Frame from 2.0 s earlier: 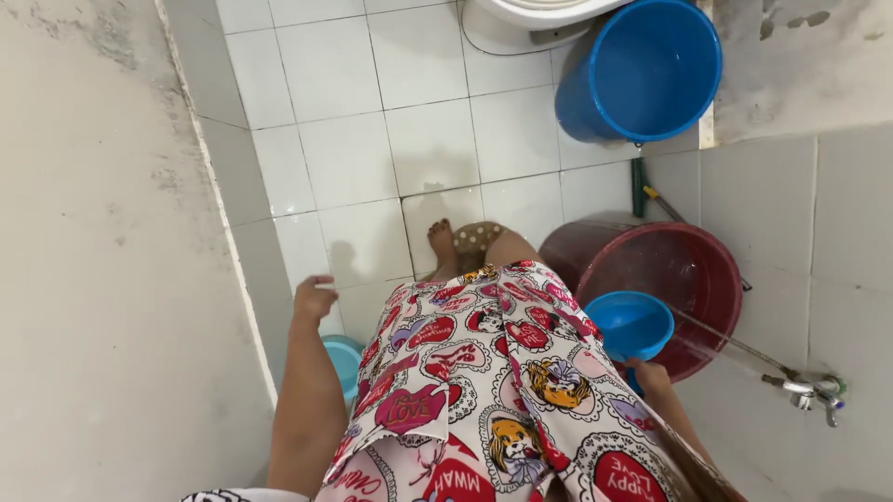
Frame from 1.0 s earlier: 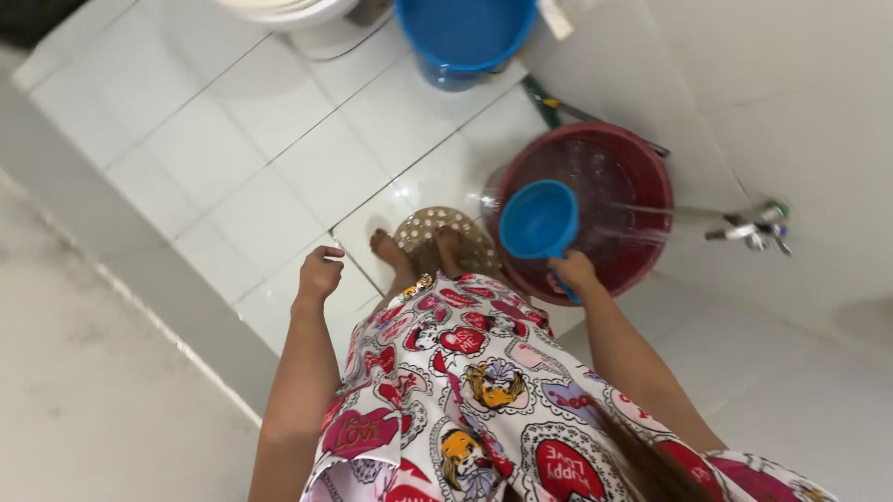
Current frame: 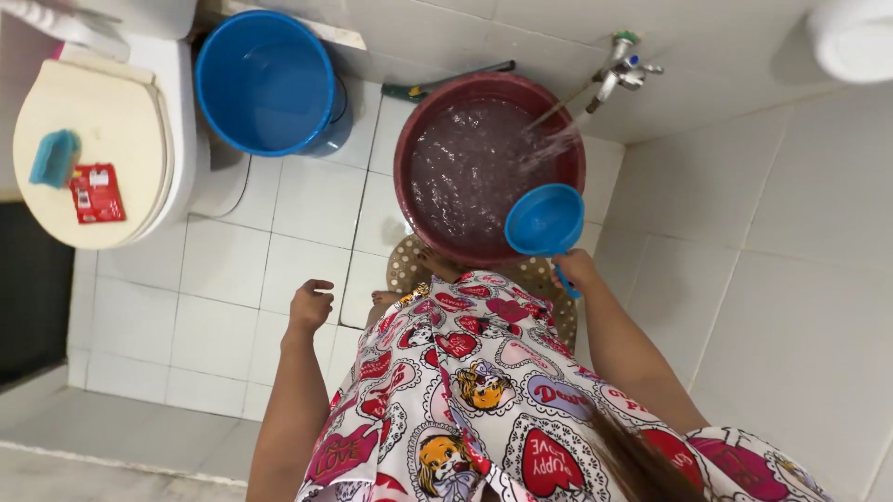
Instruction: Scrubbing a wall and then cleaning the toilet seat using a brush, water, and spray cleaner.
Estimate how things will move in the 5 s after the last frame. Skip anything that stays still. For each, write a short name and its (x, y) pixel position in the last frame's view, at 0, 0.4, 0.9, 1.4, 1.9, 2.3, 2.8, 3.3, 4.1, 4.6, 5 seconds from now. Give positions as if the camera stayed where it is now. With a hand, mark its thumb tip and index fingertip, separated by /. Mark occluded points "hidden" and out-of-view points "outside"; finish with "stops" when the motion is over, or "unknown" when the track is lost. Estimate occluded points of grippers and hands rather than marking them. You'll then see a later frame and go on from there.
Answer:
blue plastic water dipper: (544, 222) (525, 216) (524, 215) (495, 177) (476, 191) (521, 172) (489, 185) (429, 218) (260, 243) (209, 201) (198, 195)
left hand: (329, 298)/(330, 287) (322, 301)/(323, 290) (329, 288)/(328, 277) (314, 298)/(311, 286) (308, 313)/(306, 301) (307, 373)/(304, 360) (319, 349)/(317, 338) (323, 348)/(319, 339) (261, 373)/(261, 367) (143, 243)/(140, 235) (146, 211)/(142, 203)
right hand: (552, 257)/(552, 264) (534, 256)/(533, 257) (533, 254)/(532, 249) (512, 218)/(515, 232) (488, 235)/(494, 227) (521, 217)/(524, 212) (511, 238)/(519, 235) (486, 260)/(491, 249) (322, 248)/(325, 232) (247, 205)/(250, 193) (226, 184)/(224, 172)

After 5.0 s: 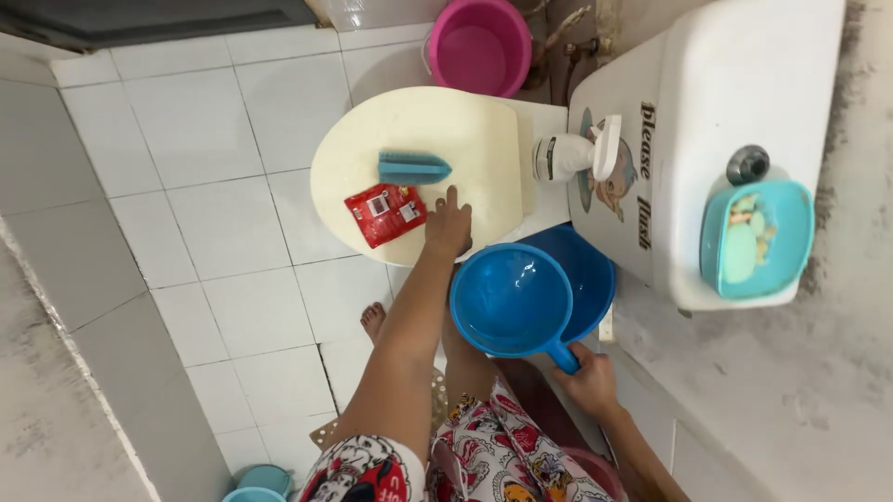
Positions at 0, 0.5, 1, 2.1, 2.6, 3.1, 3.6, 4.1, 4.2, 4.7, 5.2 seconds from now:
blue plastic water dipper: (511, 301) (517, 289) (524, 274) (457, 278) (460, 282) (462, 273) (495, 246) (518, 276) (530, 274) (555, 281) (503, 234)
teal scrub brush: (413, 169) (413, 169) (413, 169) (408, 183) (353, 184) (314, 217) (280, 262) (305, 260) (306, 258) (318, 250) (332, 254)
red detergent sachet: (385, 213) (385, 213) (385, 213) (385, 213) (388, 225) (347, 237) (314, 282) (330, 282) (332, 282) (337, 277) (329, 279)
left hand: (460, 232)/(462, 216) (484, 188)/(493, 179) (744, 104)/(751, 89) (390, 197)/(394, 192) (378, 234)/(363, 199) (343, 247)/(331, 238) (308, 290)/(296, 289) (325, 298)/(317, 297) (327, 298)/(317, 296) (333, 292)/(321, 296) (328, 288)/(314, 288)
right hand: (558, 370)/(564, 356) (561, 357)/(569, 352) (569, 355)/(578, 347) (501, 348)/(510, 338) (496, 360)/(505, 357) (488, 352)/(501, 351) (512, 332)/(516, 337) (513, 338)/(518, 347) (520, 335)/(523, 342) (542, 335)/(544, 340) (503, 312)/(520, 308)

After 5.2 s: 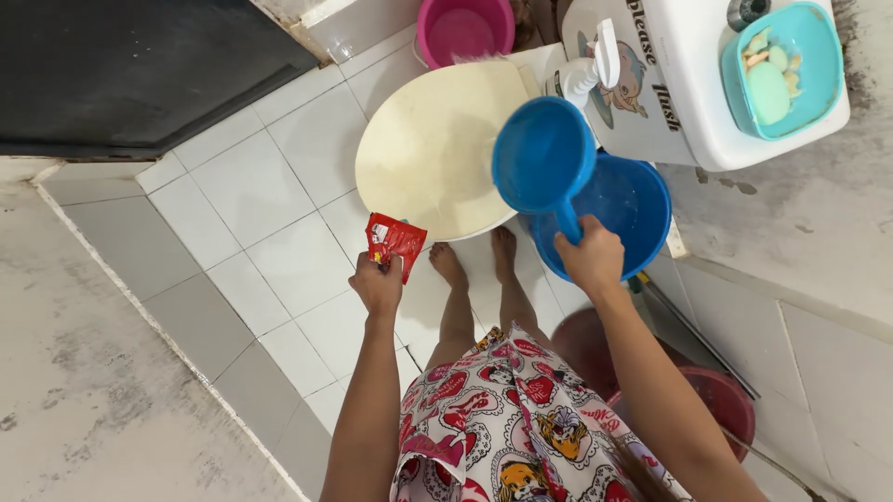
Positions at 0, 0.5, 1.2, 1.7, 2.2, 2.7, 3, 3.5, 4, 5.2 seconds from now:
blue plastic water dipper: (544, 156) (601, 207) (645, 427) (646, 457) (659, 459) (637, 463) (623, 445) (620, 452) (620, 452) hidden
teal scrub brush: (393, 227) (407, 228) (453, 229) (507, 278) (556, 322) (599, 361) (616, 369) (572, 343) (526, 273) (537, 214)
red detergent sachet: (395, 244) (397, 250) (445, 253) (477, 276) (564, 339) (615, 391) (627, 416) (593, 401) (483, 333) (483, 211)
left hand: (395, 254)/(383, 257) (394, 259)/(382, 257) (431, 256)/(417, 245) (461, 276)/(450, 258) (541, 335)/(534, 319) (588, 386)/(584, 367) (603, 408)/(602, 389) (574, 404)/(571, 389) (484, 341)/(477, 332) (468, 227)/(481, 228)
right hand: (560, 235)/(576, 230) (598, 294)/(604, 294) (609, 428)/(607, 432) (609, 448)/(607, 455) (616, 465)/(615, 470) (613, 478)/(612, 483) (620, 449)/(632, 459) (582, 349)/(573, 349) (531, 288)/(532, 273) (535, 207)/(537, 205)

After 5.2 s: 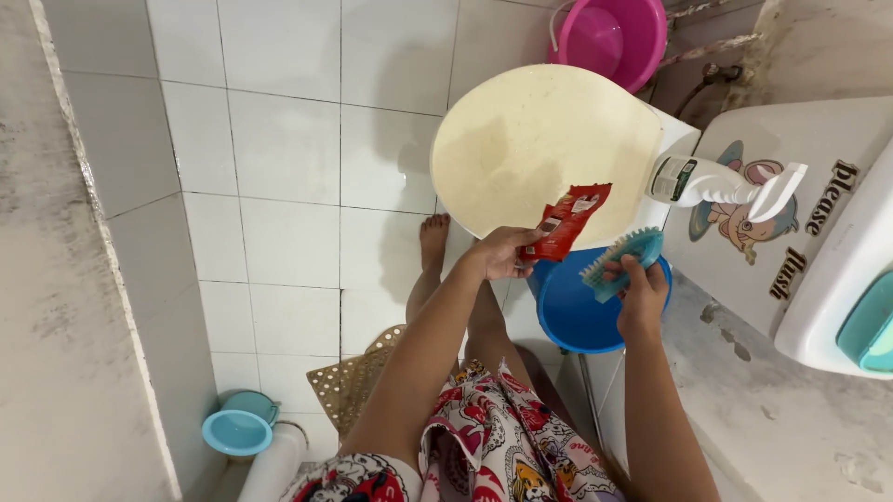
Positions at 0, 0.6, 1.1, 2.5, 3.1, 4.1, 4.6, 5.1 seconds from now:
teal scrub brush: (622, 264) (608, 240) (548, 167) (540, 91) (593, 74) (484, 117) (535, 188) (435, 193)
red detergent sachet: (567, 222) (559, 230) (463, 230) (437, 189) (427, 200) (413, 146) (431, 132) (425, 138)
left hand: (539, 227)/(544, 235) (534, 228)/(529, 224) (444, 236)/(441, 224) (433, 192)/(427, 187) (423, 198)/(418, 193) (415, 151)/(408, 146) (428, 142)/(422, 138) (427, 153)/(417, 143)
right hand: (629, 256)/(627, 254) (607, 235)/(613, 234) (545, 177)/(557, 158) (524, 113)/(539, 109) (575, 66)/(588, 58) (483, 132)/(486, 115) (526, 200)/(537, 182) (424, 205)/(421, 185)

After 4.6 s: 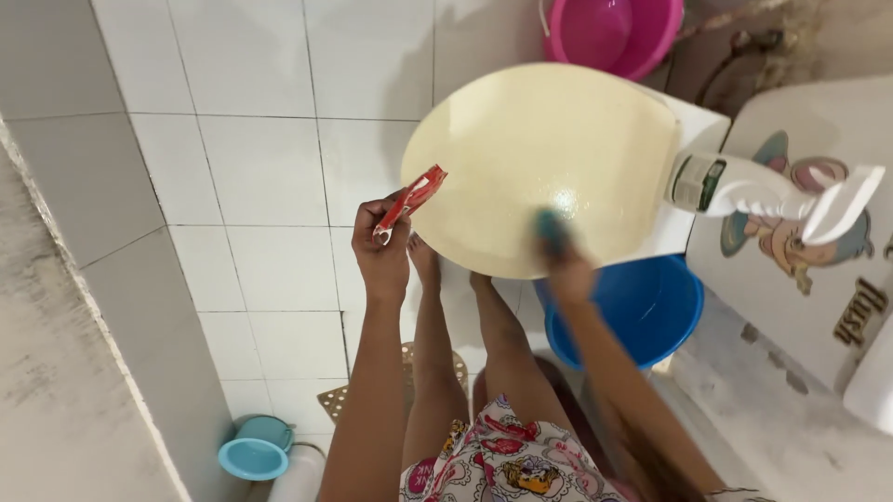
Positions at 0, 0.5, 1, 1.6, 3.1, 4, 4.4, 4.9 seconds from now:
teal scrub brush: (553, 234) (429, 242) (489, 283) (614, 287) (675, 115) (433, 229) (660, 160) (474, 264)
red detergent sachet: (409, 202) (397, 205) (425, 217) (466, 221) (439, 241) (375, 188) (336, 197) (394, 177)
left hand: (406, 216)/(397, 212) (405, 227)/(392, 214) (443, 241)/(423, 220) (480, 229)/(471, 226) (444, 238)/(437, 239) (393, 204)/(373, 189) (355, 218)/(334, 202) (407, 214)/(389, 190)
right hand: (541, 250)/(554, 227) (416, 258)/(411, 233) (483, 295)/(482, 274) (590, 289)/(607, 280) (647, 100)/(668, 85) (430, 242)/(431, 218) (634, 162)/(666, 143) (460, 282)/(458, 253)

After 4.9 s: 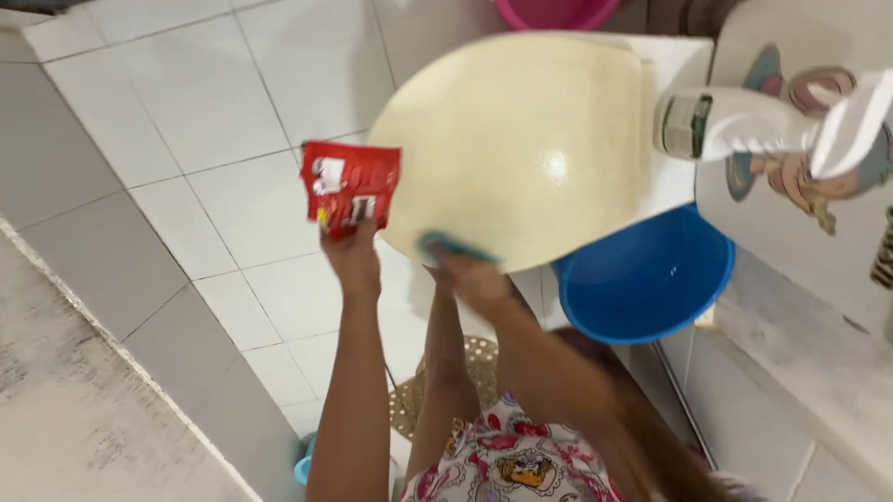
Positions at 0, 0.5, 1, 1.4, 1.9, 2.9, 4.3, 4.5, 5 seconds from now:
teal scrub brush: (455, 250) (565, 237) (625, 204) (645, 162) (673, 106) (568, 34) (689, 160) (687, 127) (672, 137)
red detergent sachet: (350, 187) (439, 184) (473, 180) stops
white spray bottle: (748, 125) (748, 125) (748, 125) (766, 170) (658, 169) (616, 180) (611, 172) (607, 174) (596, 178)
left hand: (367, 223)/(344, 203) (439, 215)/(415, 202) (771, 220)/(784, 159) (771, 203)/(807, 158) (690, 198)/(702, 158) (660, 203)/(648, 188) (653, 182)/(645, 166) (646, 186)/(639, 168) (632, 191)/(633, 169)
right hand: (446, 271)/(436, 243) (553, 241)/(568, 223) (619, 230)/(641, 213) (661, 213)/(674, 197) (673, 110)/(681, 98) (580, 45)/(577, 22) (686, 148)/(700, 140) (681, 129)/(695, 115) (667, 140)/(682, 123)

